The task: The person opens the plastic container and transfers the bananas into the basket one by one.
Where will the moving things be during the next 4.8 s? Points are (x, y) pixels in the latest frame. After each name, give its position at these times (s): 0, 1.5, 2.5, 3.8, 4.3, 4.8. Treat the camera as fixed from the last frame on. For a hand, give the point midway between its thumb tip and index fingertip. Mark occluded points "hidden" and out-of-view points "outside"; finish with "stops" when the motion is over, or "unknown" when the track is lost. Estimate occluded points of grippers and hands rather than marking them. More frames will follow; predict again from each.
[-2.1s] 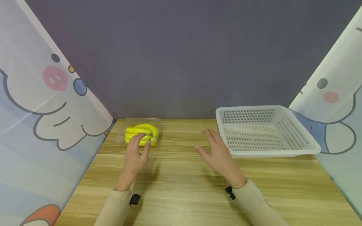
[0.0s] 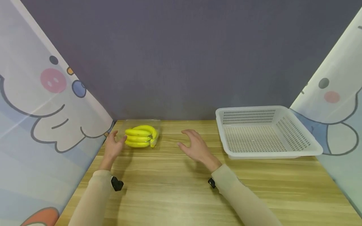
clear plastic clamshell container: (140, 133) (144, 134) (150, 136) (156, 136) (160, 137) (165, 137)
bunch of yellow bananas: (139, 137) (143, 138) (149, 140) (155, 140) (159, 141) (164, 141)
left hand: (116, 134) (121, 135) (128, 138) (136, 140) (141, 141) (146, 141)
right hand: (179, 138) (172, 139) (167, 140) (169, 140) (174, 140) (179, 140)

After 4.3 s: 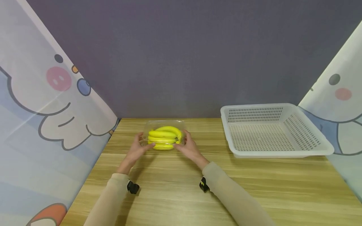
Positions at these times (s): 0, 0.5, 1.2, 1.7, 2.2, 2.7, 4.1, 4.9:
clear plastic clamshell container: (164, 135) (169, 135) (175, 137) (179, 138) (184, 140) (189, 143) (195, 151) (198, 157)
bunch of yellow bananas: (163, 139) (168, 140) (174, 141) (178, 142) (182, 145) (187, 148) (195, 156) (197, 161)
left hand: (146, 139) (151, 139) (157, 140) (162, 141) (165, 143) (170, 146) (177, 157) (178, 164)
right hand: (178, 138) (183, 138) (190, 140) (195, 142) (201, 144) (206, 147) (216, 157) (220, 165)

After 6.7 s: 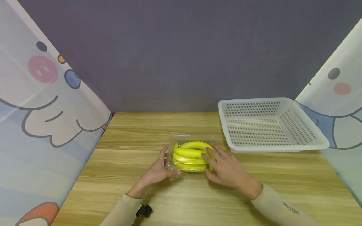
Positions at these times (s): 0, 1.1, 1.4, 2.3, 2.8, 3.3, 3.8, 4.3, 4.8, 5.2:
right hand: (204, 164) (204, 161) (205, 159) (208, 148) (210, 142) (212, 137) (212, 132) (212, 127) (213, 122) (213, 119)

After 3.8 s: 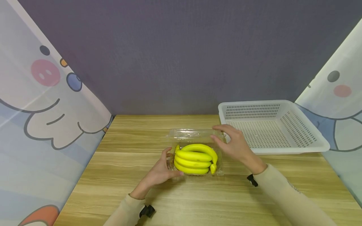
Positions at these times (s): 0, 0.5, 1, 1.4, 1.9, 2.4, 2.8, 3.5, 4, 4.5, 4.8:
clear plastic clamshell container: (195, 154) (195, 152) (195, 151) (195, 150) (195, 149) (195, 148) (195, 148) stops
right hand: (213, 134) (212, 129) (213, 124) (213, 121) (213, 119) (212, 117) (212, 115) (214, 111) (215, 110) (218, 109) (219, 108)

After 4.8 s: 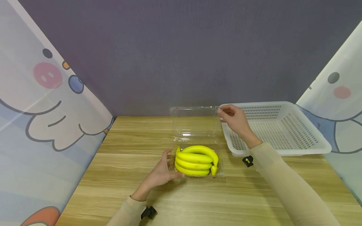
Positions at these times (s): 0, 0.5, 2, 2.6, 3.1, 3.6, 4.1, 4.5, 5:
right hand: (220, 110) (222, 109) (219, 118) (216, 123) (214, 128) (212, 133) (209, 139) (205, 143) (202, 147)

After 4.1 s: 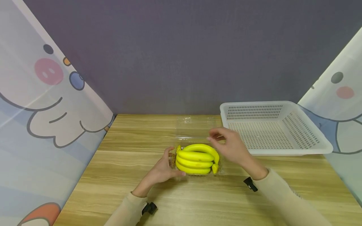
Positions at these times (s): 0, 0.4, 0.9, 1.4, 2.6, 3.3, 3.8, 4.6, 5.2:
right hand: (209, 138) (205, 142) (202, 146) (198, 151) (193, 158) (190, 161) stops

